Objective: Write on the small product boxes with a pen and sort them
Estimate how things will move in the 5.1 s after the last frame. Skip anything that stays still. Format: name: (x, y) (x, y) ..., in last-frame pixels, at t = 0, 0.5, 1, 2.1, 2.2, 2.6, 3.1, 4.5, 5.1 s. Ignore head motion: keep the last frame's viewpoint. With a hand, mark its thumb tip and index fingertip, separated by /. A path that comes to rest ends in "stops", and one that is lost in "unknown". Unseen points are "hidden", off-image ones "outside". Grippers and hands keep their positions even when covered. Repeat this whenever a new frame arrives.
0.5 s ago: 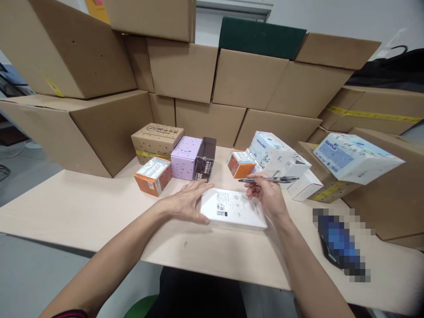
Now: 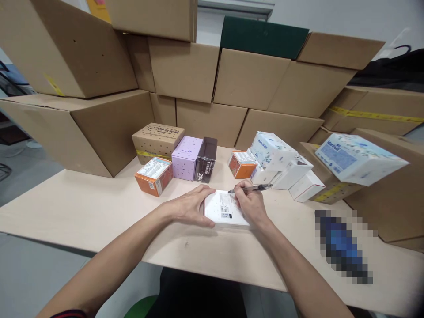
flat white box: (231, 208) (230, 209) (231, 209) (231, 202) (230, 202) (230, 201) (222, 201) (219, 201) (231, 203)
black pen: (252, 188) (249, 188) (254, 186) (275, 203) stops
black handheld scanner phone: (342, 245) (342, 245) (342, 245) (335, 237) (335, 236) (321, 229) (242, 207) (236, 205) (281, 213)
left hand: (212, 229)/(217, 192) (213, 229)/(217, 192) (212, 229)/(216, 192) (208, 215)/(214, 186) (211, 212)/(215, 187) (217, 216)/(222, 209) (221, 217)/(225, 194) (228, 226)/(228, 190) (218, 225)/(221, 188)

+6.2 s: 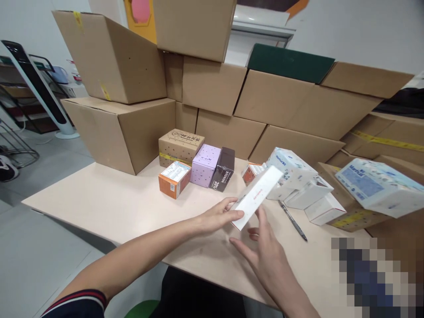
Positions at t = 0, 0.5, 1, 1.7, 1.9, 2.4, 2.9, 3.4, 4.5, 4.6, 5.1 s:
flat white box: (256, 197) (245, 182) (234, 171) (237, 168) stops
small orange box with a colorful face: (252, 174) (252, 174) (252, 174) (250, 186) (258, 199) (258, 206) (263, 211) (266, 214) (264, 210) (267, 213) (270, 215)
left hand: (245, 213)/(240, 199) (239, 204)/(237, 191) (229, 197)/(231, 201) (230, 201)/(231, 205) (231, 207)/(230, 197) (231, 209)/(238, 199) (239, 225)/(239, 193) (238, 222)/(236, 193) (240, 218)/(234, 187) (239, 218)/(236, 190) (235, 204)/(234, 192)
right hand: (236, 234)/(257, 205) (232, 204)/(249, 185) unknown

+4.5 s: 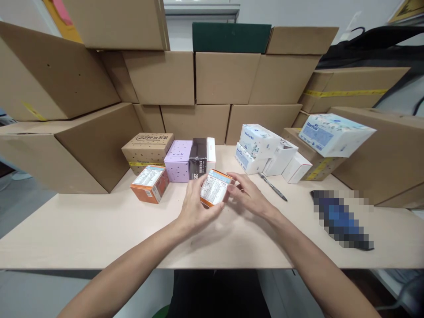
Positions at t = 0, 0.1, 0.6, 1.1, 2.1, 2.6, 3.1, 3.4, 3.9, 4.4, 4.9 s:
black pen: (273, 186) (273, 186) (273, 186) (273, 186) (273, 168) (257, 172) (250, 174) (249, 174) (250, 174) (253, 182) (252, 188)
small orange box with a colorful face: (216, 189) (219, 191) (225, 192) (224, 189) (223, 192) stops
left hand: (220, 202)/(208, 175) (219, 203)/(210, 177) (213, 191)/(212, 180) (211, 190)/(208, 179) (216, 205)/(220, 192) (225, 208)/(228, 197) (225, 208)/(229, 197) (225, 208)/(229, 198) (225, 208)/(229, 197) (222, 205)/(226, 195) (222, 204)/(225, 194)
right hand: (227, 184)/(226, 174) (226, 185)/(223, 177) (230, 184)/(223, 179) (231, 183)/(225, 178) (261, 173)/(264, 174) (235, 174)/(238, 176) (233, 178)/(236, 183) (232, 178)/(235, 183) (233, 177)/(236, 183) (252, 188)/(256, 191) (261, 180)/(267, 186)

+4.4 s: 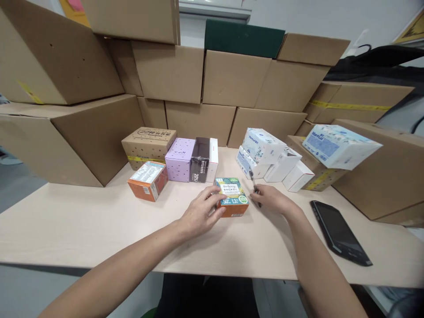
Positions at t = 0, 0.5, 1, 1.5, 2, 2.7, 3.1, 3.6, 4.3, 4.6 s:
black pen: (254, 187) (249, 197) stops
black handheld scanner phone: (339, 232) (339, 232) (331, 224) (276, 201) (238, 199) (237, 200) (236, 200) (237, 199) (310, 219) (314, 220)
small orange box with a colorful face: (231, 196) (230, 196) (230, 195) (230, 196) (224, 195) (223, 195) (223, 195) (223, 195) (229, 194) (230, 195)
left hand: (223, 208)/(227, 198) (222, 207)/(226, 197) (222, 207)/(226, 197) (223, 207)/(227, 197) (222, 207)/(225, 189) (222, 208)/(228, 188) (221, 207)/(228, 189) (222, 207)/(227, 188) (221, 207)/(227, 194) (220, 210)/(224, 193)
right hand: (252, 193)/(257, 196) (262, 185)/(268, 192) (316, 220)/(348, 222) (272, 207)/(299, 192) (237, 211)/(261, 189) (236, 211)/(260, 189) (235, 211)/(259, 187) (235, 212)/(261, 187) (299, 218)/(337, 210) (302, 216)/(336, 207)

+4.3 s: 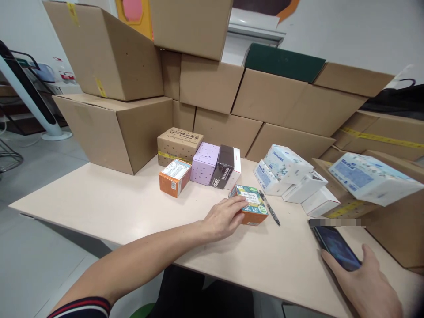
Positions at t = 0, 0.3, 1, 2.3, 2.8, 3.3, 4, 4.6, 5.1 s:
black handheld scanner phone: (335, 246) (339, 249) (351, 256) stops
small orange box with a colorful face: (250, 204) (250, 204) (249, 204) (229, 146) stops
blue and white tissue pack: (286, 163) (286, 163) (286, 163) (285, 163) (249, 195) (243, 197) (248, 209) (249, 203) (248, 200)
left hand: (242, 214)/(249, 204) (240, 217)/(246, 201) (226, 215)/(234, 208) (228, 215)/(236, 210) (216, 185)/(220, 185) (222, 181)/(225, 186) (221, 185)/(222, 186) (225, 186)/(229, 187) (228, 192)/(234, 186)
right hand: (320, 244)/(365, 245) (324, 242)/(363, 241) (250, 205)/(260, 194) (289, 166)/(304, 159) (267, 201)/(264, 183) (266, 191)/(256, 202) (270, 190)/(264, 192) (274, 191)/(260, 194) (276, 187)/(267, 193)

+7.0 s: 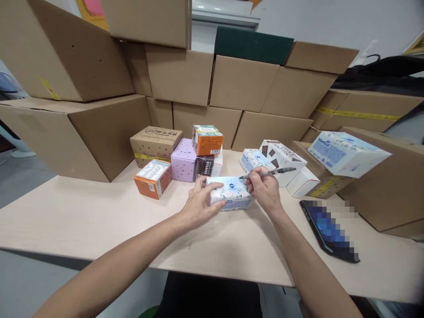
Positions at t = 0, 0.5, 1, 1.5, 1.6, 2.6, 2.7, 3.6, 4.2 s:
black pen: (268, 173) (265, 174) (267, 173) (265, 194) (265, 195) (266, 203) (266, 203) hidden hidden
black handheld scanner phone: (329, 231) (329, 231) (329, 231) (329, 231) (329, 231) (321, 225) (322, 225) (254, 202) (250, 201)
blue and white tissue pack: (230, 193) (230, 193) (231, 193) (233, 192) (234, 192) (219, 199) stops
left hand: (224, 202)/(223, 186) (223, 202)/(222, 186) (222, 202)/(222, 187) (222, 198)/(220, 183) (222, 198)/(220, 182) (225, 224)/(235, 208) (229, 239)/(241, 234) (248, 210)/(239, 181) (246, 210)/(240, 182)
right hand: (250, 171)/(251, 177) (248, 173)/(249, 180) (249, 171)/(250, 178) (263, 201)/(272, 207) (263, 202)/(273, 206) (308, 227)/(338, 226) (309, 225)/(339, 226) (250, 213)/(280, 194) (248, 212)/(279, 193)

